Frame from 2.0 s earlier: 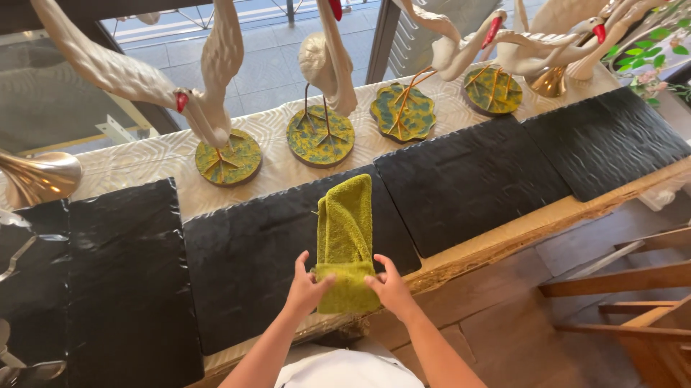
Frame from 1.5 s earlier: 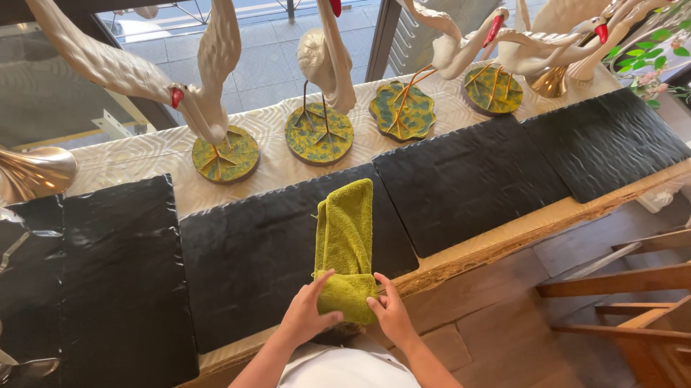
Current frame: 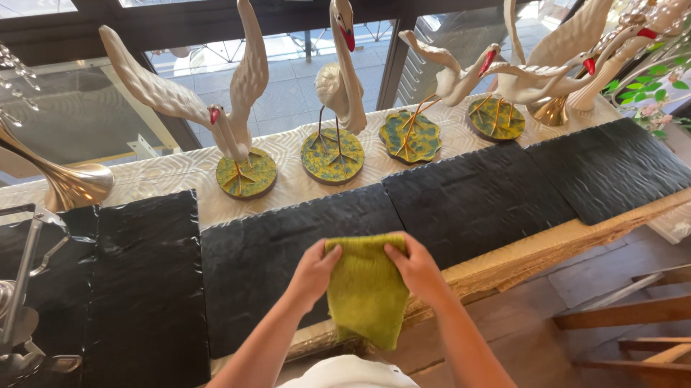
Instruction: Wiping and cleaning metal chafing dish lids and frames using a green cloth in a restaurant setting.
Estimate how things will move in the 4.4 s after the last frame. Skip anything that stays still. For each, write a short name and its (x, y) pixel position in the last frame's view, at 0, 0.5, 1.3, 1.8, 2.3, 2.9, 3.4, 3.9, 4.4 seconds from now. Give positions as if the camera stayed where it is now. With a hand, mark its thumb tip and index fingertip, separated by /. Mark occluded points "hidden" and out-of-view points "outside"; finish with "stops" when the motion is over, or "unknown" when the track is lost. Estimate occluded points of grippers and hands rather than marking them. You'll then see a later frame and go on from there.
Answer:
green cloth: (367, 289) (377, 230) (343, 279) (345, 271) (343, 284) (342, 287) (334, 276) (313, 298) (331, 303)
left hand: (340, 245)/(344, 249) (346, 244)/(343, 221) (330, 312)/(318, 296) (330, 333)/(342, 296) (329, 296)/(314, 276) (332, 287)/(319, 290) (303, 283)/(302, 280) (307, 297)/(303, 276) (320, 301)/(331, 280)
right hand: (387, 245)/(384, 241) (407, 247)/(411, 232) (366, 305)/(376, 288) (358, 317)/(371, 286) (358, 295)/(360, 288) (358, 309)/(365, 280) (327, 312)/(328, 276) (315, 290)/(310, 281) (338, 291)/(335, 284)

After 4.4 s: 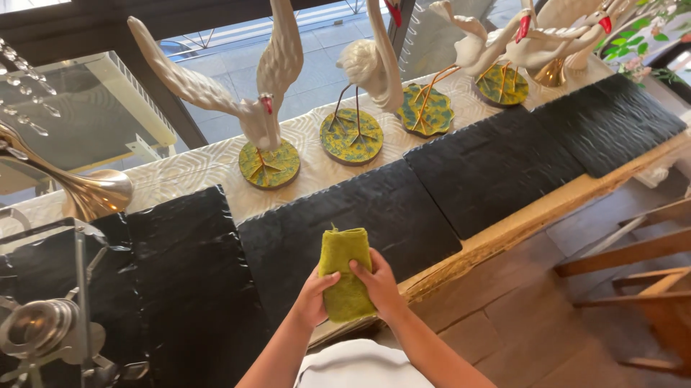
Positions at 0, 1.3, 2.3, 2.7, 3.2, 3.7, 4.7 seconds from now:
green cloth: (347, 274) outside outside outside outside outside outside
left hand: (336, 273)/(344, 252) outside outside outside outside outside outside
right hand: (352, 262)/(348, 255) outside outside outside outside outside outside

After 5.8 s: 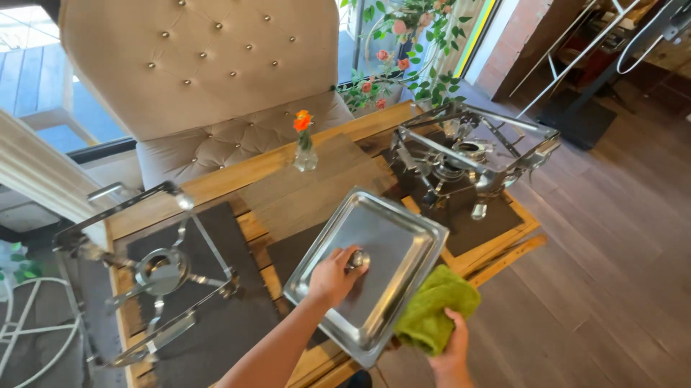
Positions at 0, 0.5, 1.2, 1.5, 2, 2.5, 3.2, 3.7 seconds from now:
green cloth: (437, 309) (491, 375) outside outside outside outside hidden hidden
steel chafing dish lid with knob: (365, 274) (393, 332) outside outside hidden hidden hidden hidden
left hand: (365, 269)/(358, 250) (363, 333)/(357, 304) outside outside unknown
right hand: (445, 310)/(434, 299) (493, 380)/(480, 361) outside outside unknown

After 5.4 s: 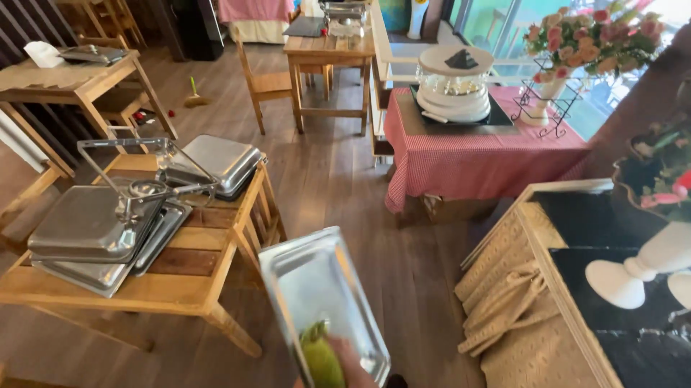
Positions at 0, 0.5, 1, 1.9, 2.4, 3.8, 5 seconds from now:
green cloth: (321, 358) (391, 257) (394, 217) (369, 168) (382, 143) (343, 91) (380, 59)
steel chafing dish lid with knob: hidden (364, 259) (373, 206) (354, 160) (352, 144) (332, 152) (349, 84)
right hand: (329, 373)/(330, 344) (402, 238)/(378, 242) (393, 225)/(387, 210) (358, 160)/(367, 155) (374, 135)/(375, 132) (345, 89)/(350, 80) (373, 63)/(386, 51)

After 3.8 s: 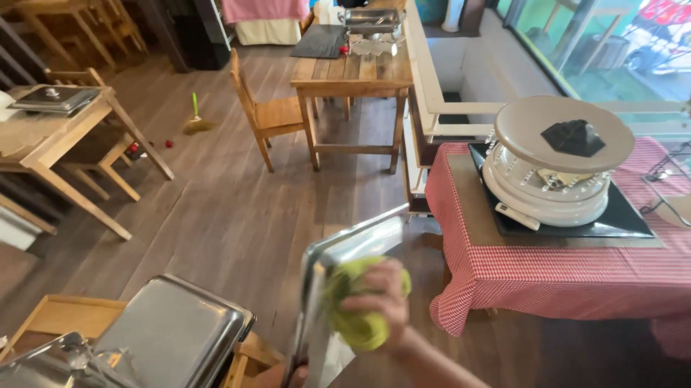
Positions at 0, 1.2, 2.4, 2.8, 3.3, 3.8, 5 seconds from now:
green cloth: (362, 302) (445, 229) (406, 248) (337, 265) (365, 256) (376, 256) (308, 318)
steel chafing dish lid with knob: (343, 296) (374, 256) (331, 281) (327, 306) (333, 294) (342, 291) (296, 186)
left hand: (307, 373)/(310, 362) (330, 347)/(311, 309) (262, 342)/(285, 325) (287, 322)/(293, 330) (295, 300)/(288, 326) (310, 304)/(301, 328) (265, 243)/(286, 249)
right hand: (367, 292)/(377, 273) (429, 235)/(461, 212) (411, 235)/(418, 217) (337, 259)/(337, 222) (371, 256)/(381, 226) (372, 248)/(388, 214) (300, 318)/(300, 281)

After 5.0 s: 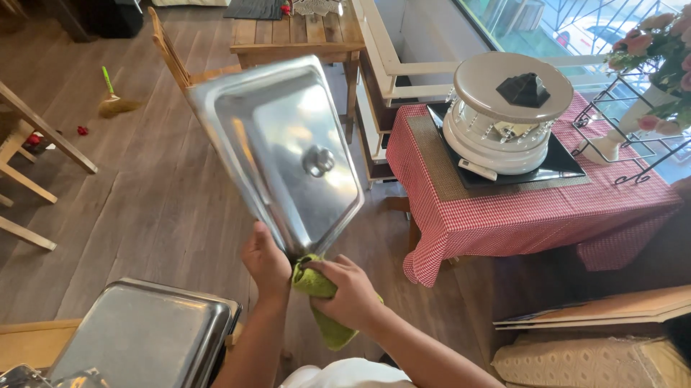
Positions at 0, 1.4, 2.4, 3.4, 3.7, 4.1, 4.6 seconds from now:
green cloth: (324, 296) (382, 185) (396, 212) (325, 314) (325, 314) (331, 265) (352, 237)
steel chafing dish lid with knob: (286, 162) (340, 250) (326, 197) (250, 160) (272, 163) (330, 165) (340, 274)
left hand: (263, 227)/(282, 231) (308, 266)/(298, 291) (266, 257)/(274, 274) (237, 243)/(266, 236) (258, 239)/(275, 256) (302, 244)/(321, 256) (300, 310)/(296, 317)
right hand: (315, 297)/(309, 261) (373, 176)/(377, 139) (395, 201)/(398, 183) (307, 299)/(312, 275) (303, 302)/(310, 281) (317, 250)/(323, 227) (338, 215)/(344, 197)

